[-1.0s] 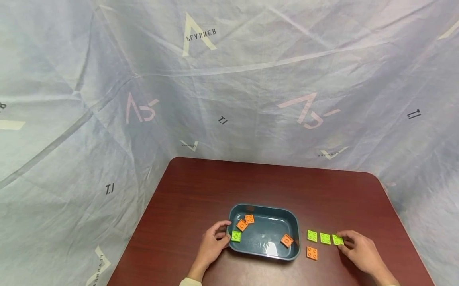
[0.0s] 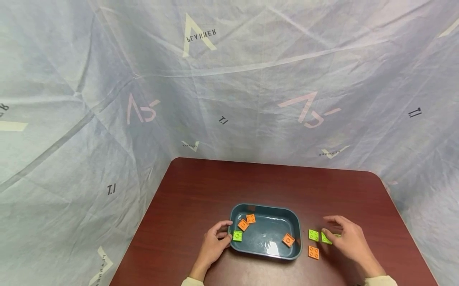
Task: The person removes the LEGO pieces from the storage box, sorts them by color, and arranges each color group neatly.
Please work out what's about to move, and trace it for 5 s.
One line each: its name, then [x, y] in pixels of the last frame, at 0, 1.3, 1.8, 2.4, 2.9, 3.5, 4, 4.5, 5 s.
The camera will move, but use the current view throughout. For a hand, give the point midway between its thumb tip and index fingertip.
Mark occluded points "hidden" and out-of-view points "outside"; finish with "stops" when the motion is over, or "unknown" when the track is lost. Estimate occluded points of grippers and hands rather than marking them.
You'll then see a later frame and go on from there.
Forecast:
orange LEGO piece: [288, 240] [288, 240] [288, 240] hidden hidden hidden [280, 238] [278, 228] [282, 225]
right hand: [324, 225] [289, 227] [282, 231] [280, 237] [286, 242] [282, 246] [279, 237] [277, 230] [281, 229]

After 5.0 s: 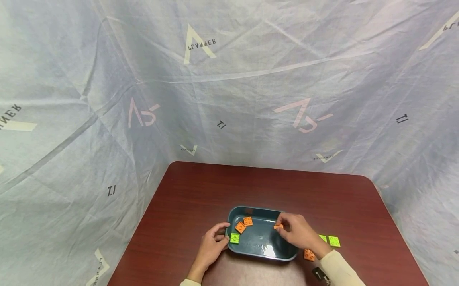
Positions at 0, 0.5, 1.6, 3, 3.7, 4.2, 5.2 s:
orange LEGO piece: [278, 226] [278, 233] [289, 223] [314, 235] [323, 245] [324, 256] [323, 256]
right hand: [277, 230] [276, 230] [287, 226] [313, 239] [322, 250] [323, 260] [320, 259]

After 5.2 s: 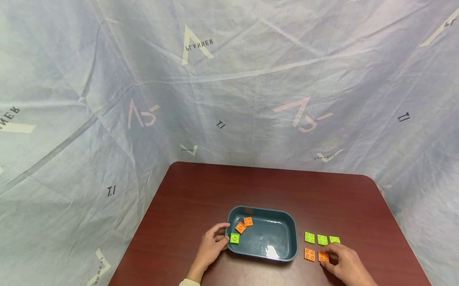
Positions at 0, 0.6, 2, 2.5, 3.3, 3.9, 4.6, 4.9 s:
right hand: [321, 260] [321, 239] [285, 222] [269, 223] [251, 223] [245, 227] [249, 233] [250, 229]

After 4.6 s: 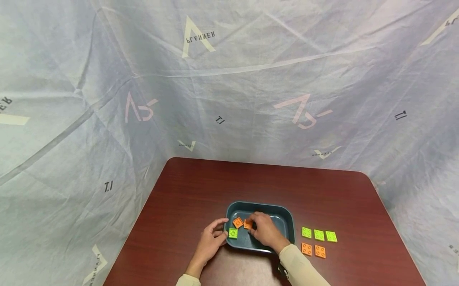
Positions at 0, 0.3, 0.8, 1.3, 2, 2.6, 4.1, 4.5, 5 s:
orange LEGO piece: [248, 225] [249, 224] [251, 224] [262, 221] [269, 218] [279, 221] [323, 234] [328, 239] [331, 246]
right hand: [248, 229] [249, 225] [250, 225] [261, 222] [268, 221] [279, 224] [323, 236] [329, 242] [333, 249]

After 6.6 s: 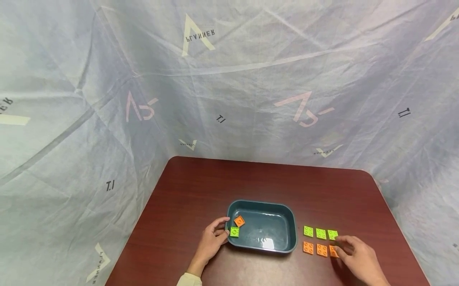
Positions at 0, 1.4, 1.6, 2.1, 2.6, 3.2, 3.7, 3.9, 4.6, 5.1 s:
right hand: [336, 246] [301, 220] [295, 219] [280, 217] [267, 217] [247, 218] [238, 220] [236, 221] [239, 223] [243, 218]

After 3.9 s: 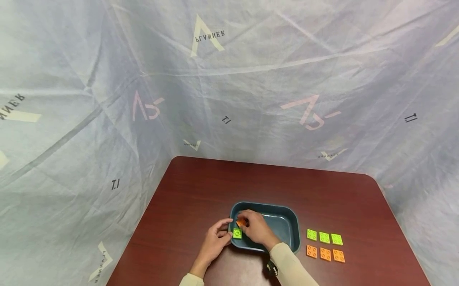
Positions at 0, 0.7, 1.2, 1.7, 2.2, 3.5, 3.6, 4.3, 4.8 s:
orange LEGO piece: [242, 222] [243, 223] [248, 220] [252, 219] [259, 218] [295, 225] [299, 225] [321, 233] [340, 241]
right hand: [239, 223] [242, 225] [246, 220] [252, 219] [259, 220] [295, 226] [299, 227] [321, 233] [342, 242]

